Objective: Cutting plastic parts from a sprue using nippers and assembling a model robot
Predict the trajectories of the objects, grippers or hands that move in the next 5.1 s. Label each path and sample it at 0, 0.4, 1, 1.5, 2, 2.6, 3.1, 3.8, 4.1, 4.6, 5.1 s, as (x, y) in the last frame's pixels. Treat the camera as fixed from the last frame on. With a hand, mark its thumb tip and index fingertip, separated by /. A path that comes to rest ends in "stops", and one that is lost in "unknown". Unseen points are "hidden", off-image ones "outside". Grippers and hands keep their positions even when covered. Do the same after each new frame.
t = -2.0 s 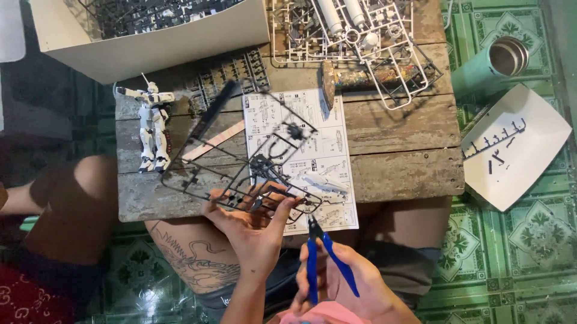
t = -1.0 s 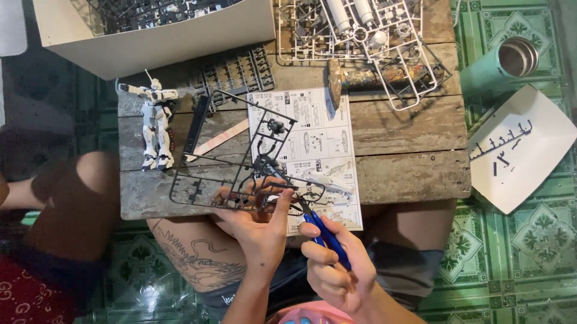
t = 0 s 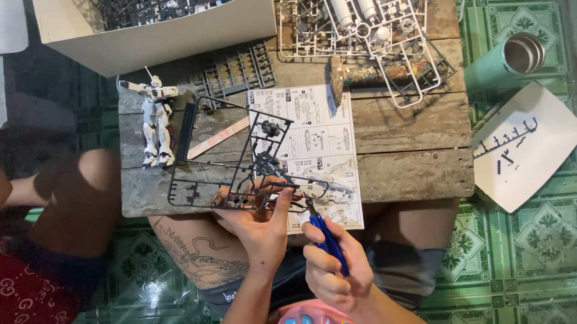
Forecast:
black plastic sprue: (236, 160) (222, 147) (215, 60) outside outside stops
blue-handled nippers: (324, 234) (371, 218) (323, 216) (316, 213) (387, 226) (379, 232) (378, 235) (386, 239) (398, 240) (383, 233) (378, 233)
small dark plastic part: hidden hidden hidden hidden (337, 189) (347, 230) (358, 241) (366, 245) (377, 236) (355, 230) (354, 234)
left hand: (286, 190)/(236, 182) (273, 183)/(224, 181) (217, 123)/(165, 82) outside (333, 196)/(334, 174) (352, 235)/(350, 224) (361, 247)/(367, 237) (368, 249)/(373, 240) (365, 240)/(375, 228) (346, 231)/(350, 227) (351, 232)/(358, 225)
right hand: (325, 220)/(323, 240) (372, 218)/(355, 220) (324, 220)/(322, 205) (318, 214)/(322, 204) (353, 206)/(372, 214) (370, 235)/(370, 203) (368, 238)/(366, 210) (375, 231)/(373, 217) (383, 227)/(375, 225) (367, 229)/(367, 206) (362, 229)/(363, 206)

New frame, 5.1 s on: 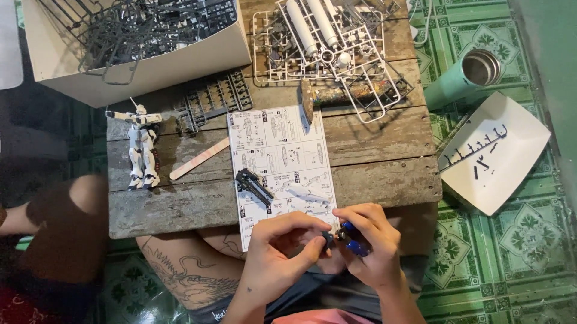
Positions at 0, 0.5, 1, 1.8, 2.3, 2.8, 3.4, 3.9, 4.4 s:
blue-handled nippers: (352, 238) (351, 239) (353, 242) (352, 270) (336, 300) (349, 245) (349, 246) (367, 240) (356, 214)
small dark plastic part: (326, 239) (329, 238) (333, 240) (251, 210) (276, 216) (314, 238) (315, 235) (309, 225) (271, 197)
left hand: (323, 238)/(329, 231) (326, 239)/(332, 232) (328, 242)/(332, 236) (250, 216)/(251, 204) (278, 220)/(274, 206) (314, 244)/(315, 229) (318, 241)/(316, 226) (311, 228)/(310, 218) (278, 197)/(278, 192)
right hand: (336, 236)/(336, 214) (334, 237)/(340, 219) (338, 233)/(343, 223) (351, 276)/(339, 264) (322, 310)/(312, 286) (330, 253)/(330, 217) (332, 248)/(336, 220) (346, 237)/(346, 226) (347, 211)/(352, 199)

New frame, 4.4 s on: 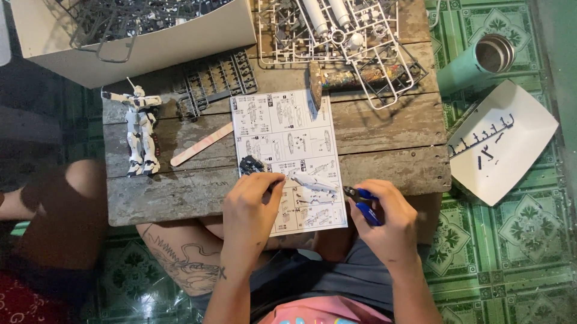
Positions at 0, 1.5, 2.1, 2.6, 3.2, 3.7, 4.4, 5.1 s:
blue-handled nippers: (362, 202) (342, 178) (337, 183) (339, 187) (340, 188) (339, 186) (340, 186) (417, 157)
long white armor piece: (315, 184) (302, 169) (304, 185) (308, 192) (309, 194) (309, 193) (311, 193) (298, 180)
left hand: (281, 184)/(281, 179) (299, 179)/(310, 151) (300, 193)/(312, 162) (304, 199)/(321, 170) (307, 200)/(323, 170) (305, 198)/(322, 172) (309, 198)/(324, 172) (300, 178)/(292, 168)
right hand: (352, 200)/(358, 187) (326, 180)/(338, 147) (321, 184)/(334, 158) (327, 190)/(339, 159) (327, 190)/(341, 161) (325, 188)/(339, 160) (328, 189)/(339, 160) (418, 169)/(405, 147)

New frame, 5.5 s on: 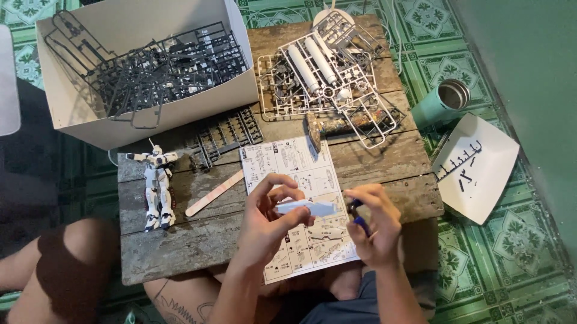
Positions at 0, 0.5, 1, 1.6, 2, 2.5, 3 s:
blue-handled nippers: (358, 218) (350, 223) (350, 222) (349, 222) (353, 223) (351, 233) (350, 232)
long white armor piece: (306, 209) (323, 209) (325, 216) (324, 219) (327, 220) stops
left hand: (309, 210)/(297, 197) (319, 217)/(309, 212) (322, 223)/(330, 201) (324, 224)/(330, 202) (327, 225)/(332, 203) (325, 227)/(327, 202) (329, 231)/(329, 199)
right hand: (348, 221)/(347, 195) (340, 224)/(347, 197) (339, 224)/(346, 196) (337, 222)/(346, 196) (342, 223)/(347, 199) (341, 238)/(341, 205) (338, 236)/(340, 207)

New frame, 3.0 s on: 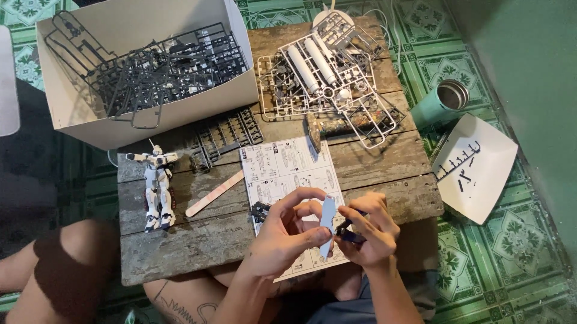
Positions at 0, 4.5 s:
blue-handled nippers: (350, 233) (454, 197)
left hand: (328, 231)/(329, 200) (247, 180)/(242, 172)
right hand: (338, 237)/(340, 208) (444, 196)/(454, 183)

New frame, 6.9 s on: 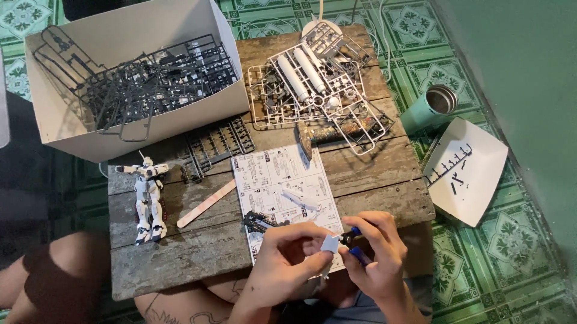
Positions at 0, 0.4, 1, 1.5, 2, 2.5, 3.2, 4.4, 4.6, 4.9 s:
blue-handled nippers: (354, 243) (354, 244) (360, 255) (346, 263) (358, 257) (386, 193) (374, 171) stops
long white armor piece: (300, 201) (300, 201) (300, 201) (300, 201) (300, 201) (300, 201) (300, 187) (321, 188) (316, 190) (315, 202)
long white armor piece: (327, 252) (328, 257) (316, 242) (315, 240) (315, 236) (259, 218) (254, 249) (260, 221) (257, 216) (257, 214)
left hand: (330, 252)/(334, 242) (333, 256)/(329, 237) (320, 237)/(314, 220) (318, 234)/(307, 221) (318, 232)/(305, 220) (268, 227)/(256, 209) (252, 254)/(247, 245) (257, 225)/(270, 199) (259, 221)/(255, 193) (259, 216)/(259, 201)
right hand: (343, 246)/(346, 220) (342, 247)/(345, 222) (350, 268)/(344, 235) (333, 272)/(331, 240) (346, 257)/(344, 240) (384, 200)/(386, 178) (313, 206)/(318, 192) (340, 204)/(334, 192) (340, 204)/(332, 197) (343, 208)/(339, 207)

